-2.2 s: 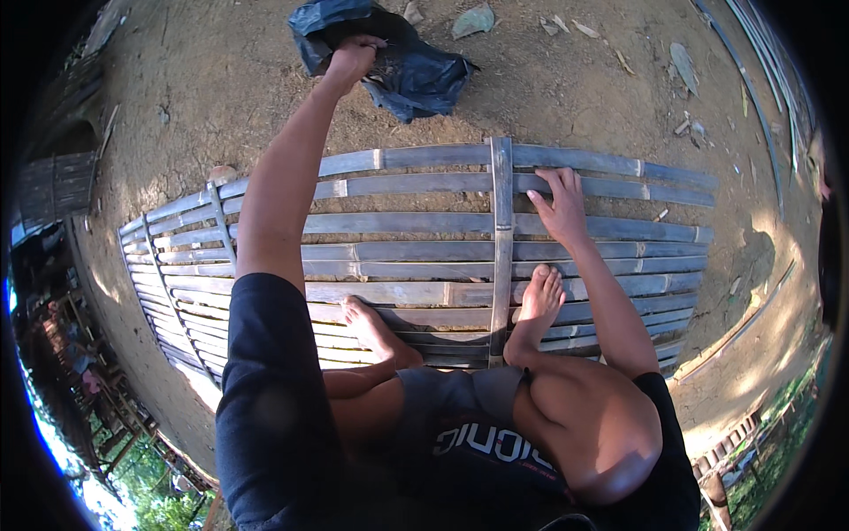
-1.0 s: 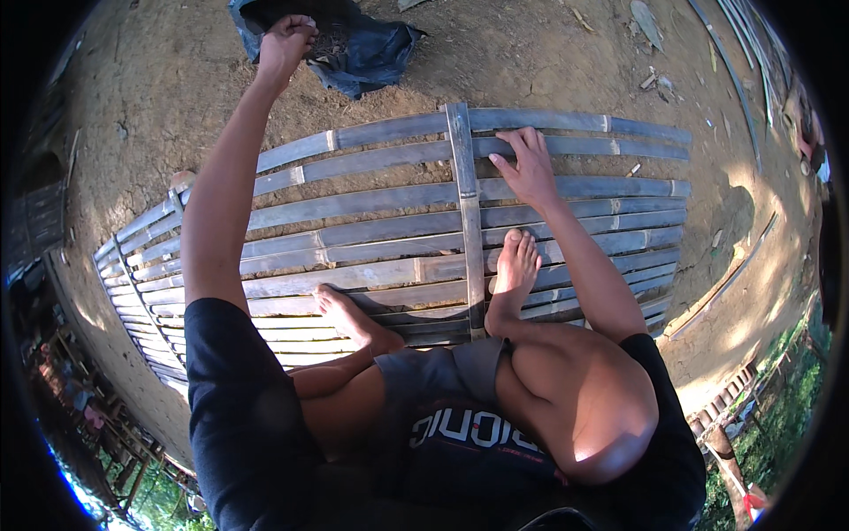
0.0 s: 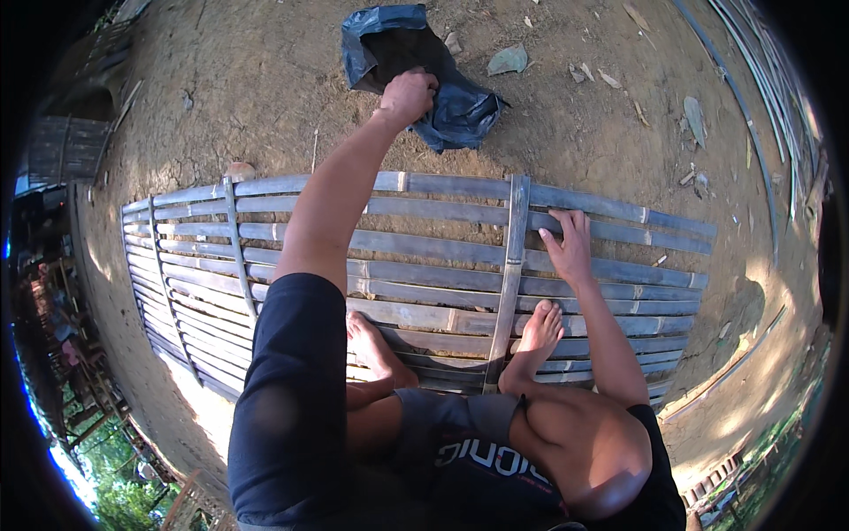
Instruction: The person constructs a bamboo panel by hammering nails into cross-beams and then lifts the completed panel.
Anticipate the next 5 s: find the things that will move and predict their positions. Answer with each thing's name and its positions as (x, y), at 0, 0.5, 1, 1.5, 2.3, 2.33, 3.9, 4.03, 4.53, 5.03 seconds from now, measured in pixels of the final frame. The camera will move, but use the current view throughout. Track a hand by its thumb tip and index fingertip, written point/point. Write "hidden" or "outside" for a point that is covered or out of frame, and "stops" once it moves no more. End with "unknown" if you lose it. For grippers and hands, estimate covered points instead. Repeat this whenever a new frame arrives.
small metal nail: hidden hidden hidden hidden (480, 201) (479, 205) (502, 216) (503, 218) (506, 219) (516, 219)
left hand: (429, 93)/(433, 87) (428, 93)/(429, 81) (426, 79)/(425, 74) (415, 68)/(416, 61) (484, 196)/(483, 187) (485, 199)/(483, 190) (504, 215)/(502, 211) (504, 218)/(502, 213) (509, 219)/(508, 215) (510, 219)/(511, 215)

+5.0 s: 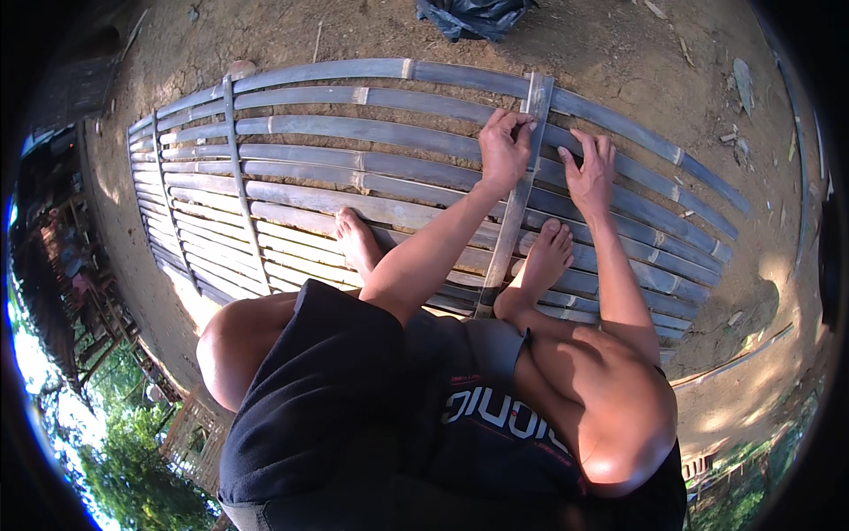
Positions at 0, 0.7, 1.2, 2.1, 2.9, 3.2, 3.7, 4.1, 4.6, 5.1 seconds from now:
wooden-handled hatchet: hidden hidden (614, 309) (571, 179) (566, 170) (599, 176) (592, 177) (571, 170) (577, 168) (574, 157)
left hand: (527, 124)/(528, 120) (525, 123)/(524, 120) (523, 128)/(526, 125) (525, 134)/(527, 129) (526, 134)/(527, 131) (510, 117)/(508, 102) (498, 123)/(495, 99) stops
right hand: (562, 149)/(574, 130) (568, 143)/(579, 122) (606, 321)/(612, 319) (569, 213)/(573, 212) (562, 194)/(570, 197) (590, 199)/(591, 204) (584, 204)/(583, 208) (566, 200)/(571, 209) (565, 192)/(571, 193) (568, 184)/(575, 185)

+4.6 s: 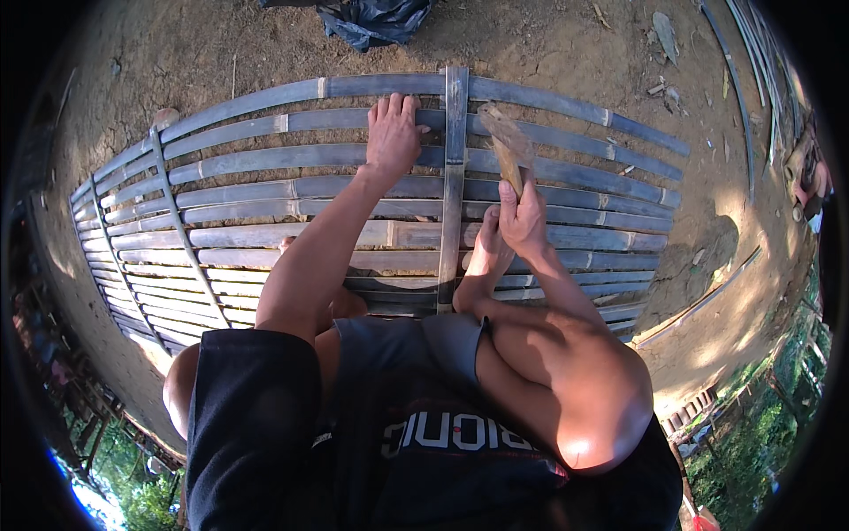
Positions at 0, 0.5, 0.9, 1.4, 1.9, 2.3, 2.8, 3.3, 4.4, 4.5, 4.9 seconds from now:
wooden-handled hatchet: (508, 150) (502, 141) (487, 143) (501, 142) (499, 141) (485, 140) (471, 141) outside (563, 19) stops
right hand: (498, 176)/(505, 176) (500, 168)/(507, 167) (495, 170)/(505, 170) (500, 166)/(508, 165) (496, 159)/(505, 163) (490, 162)/(505, 166) (482, 167)/(500, 180) (557, 23)/(573, 15) outside outside outside

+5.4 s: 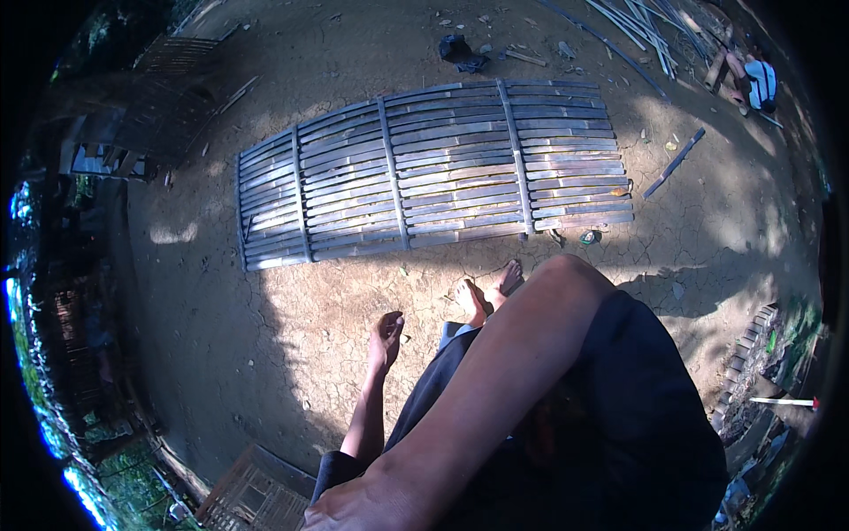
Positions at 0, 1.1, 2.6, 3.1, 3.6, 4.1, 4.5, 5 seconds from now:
left hand: (404, 315)/(403, 311) (428, 407)/(431, 402) (478, 467)/(475, 466) (542, 444)/(536, 441) (535, 441)/(534, 443) (465, 413)/(465, 410) (439, 403)/(439, 402) (366, 358)/(371, 361)
right hand: outside outside (612, 415)/(609, 415) (666, 352)/(663, 353) (642, 328)/(639, 326) (608, 298)/(606, 299) (558, 283)/(559, 286) (479, 224)/(480, 227)

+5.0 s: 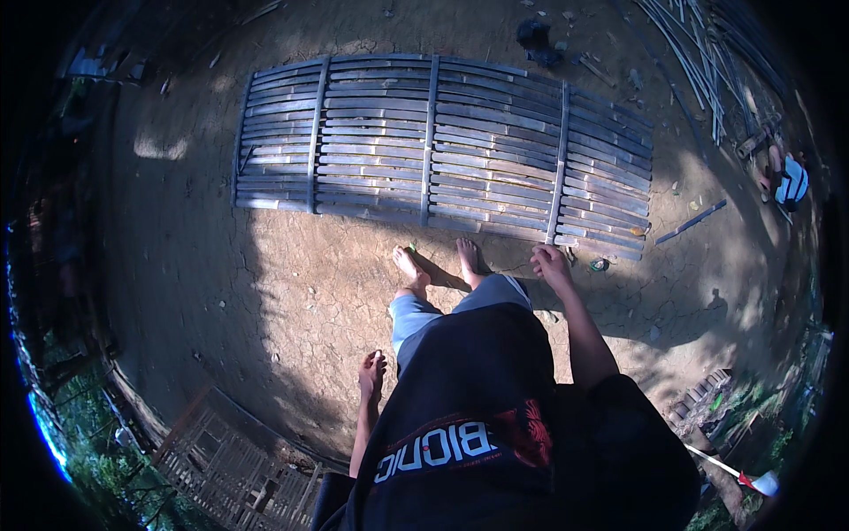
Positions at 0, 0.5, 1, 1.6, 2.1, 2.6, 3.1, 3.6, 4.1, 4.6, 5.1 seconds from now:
bamboo slat panel: (451, 142) (451, 142) (451, 142) (451, 142) (451, 142) (451, 142) (451, 142) (439, 155) (436, 147) (435, 124) (445, 93)
left hand: (378, 351)/(380, 351) (308, 302)/(312, 305) (288, 267)/(292, 271) (291, 255)/(296, 258) (313, 267)/(316, 270) (343, 298)/(337, 293) (352, 285)/(343, 283) (346, 287)/(342, 288) (352, 282)/(346, 283) (367, 194)/(365, 166) (358, 106)/(365, 93)
right hand: (535, 251)/(532, 251) (509, 291)/(508, 295) (470, 260)/(472, 264) (473, 298)/(471, 302) (495, 307)/(491, 308) (475, 286)/(475, 292) (453, 228)/(449, 237) (453, 227)/(448, 233) (450, 223)/(452, 235) (452, 195)/(450, 213) (460, 108)/(451, 116)

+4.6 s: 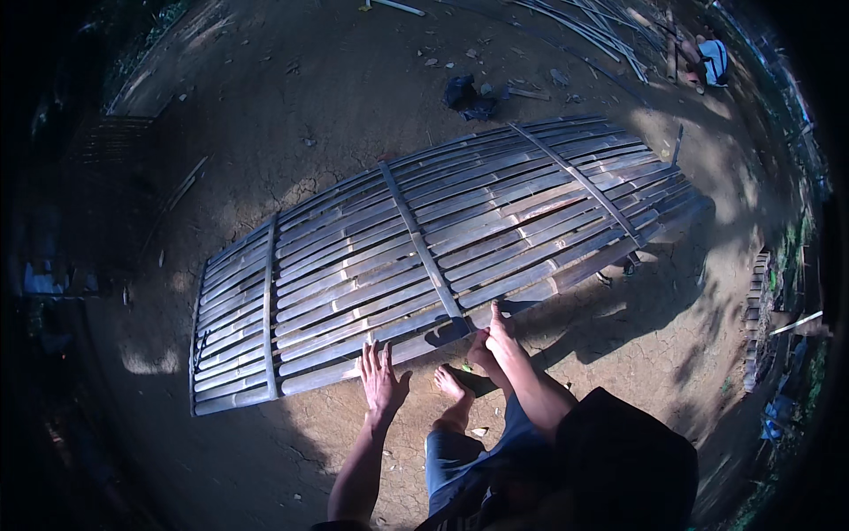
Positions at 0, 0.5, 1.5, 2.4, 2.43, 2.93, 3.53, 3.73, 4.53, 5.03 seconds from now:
bamboo slat panel: (431, 236) (428, 187) (321, 130) (416, 89) (415, 89) (442, 89) (360, 125) (357, 113) (491, 42) (494, 41)
left hand: (413, 372)/(392, 343) (347, 285)/(345, 262) (305, 70)/(312, 66) (331, 52)/(325, 42) (337, 51)/(332, 40) (359, 48)/(360, 42) (394, 38)/(373, 39) (394, 25)/(373, 28) (415, 16)/(404, 12) (412, 18)/(402, 13)
right hand: (491, 304)/(495, 321) (466, 214)/(459, 229) (427, 13)/(429, 35) (390, 5)/(389, 35) (389, 4)/(388, 35) (499, 24)/(490, 39) (601, 17)/(616, 29) (603, 22)/(609, 38) outside/(595, 5) (598, 13)/(602, 18)

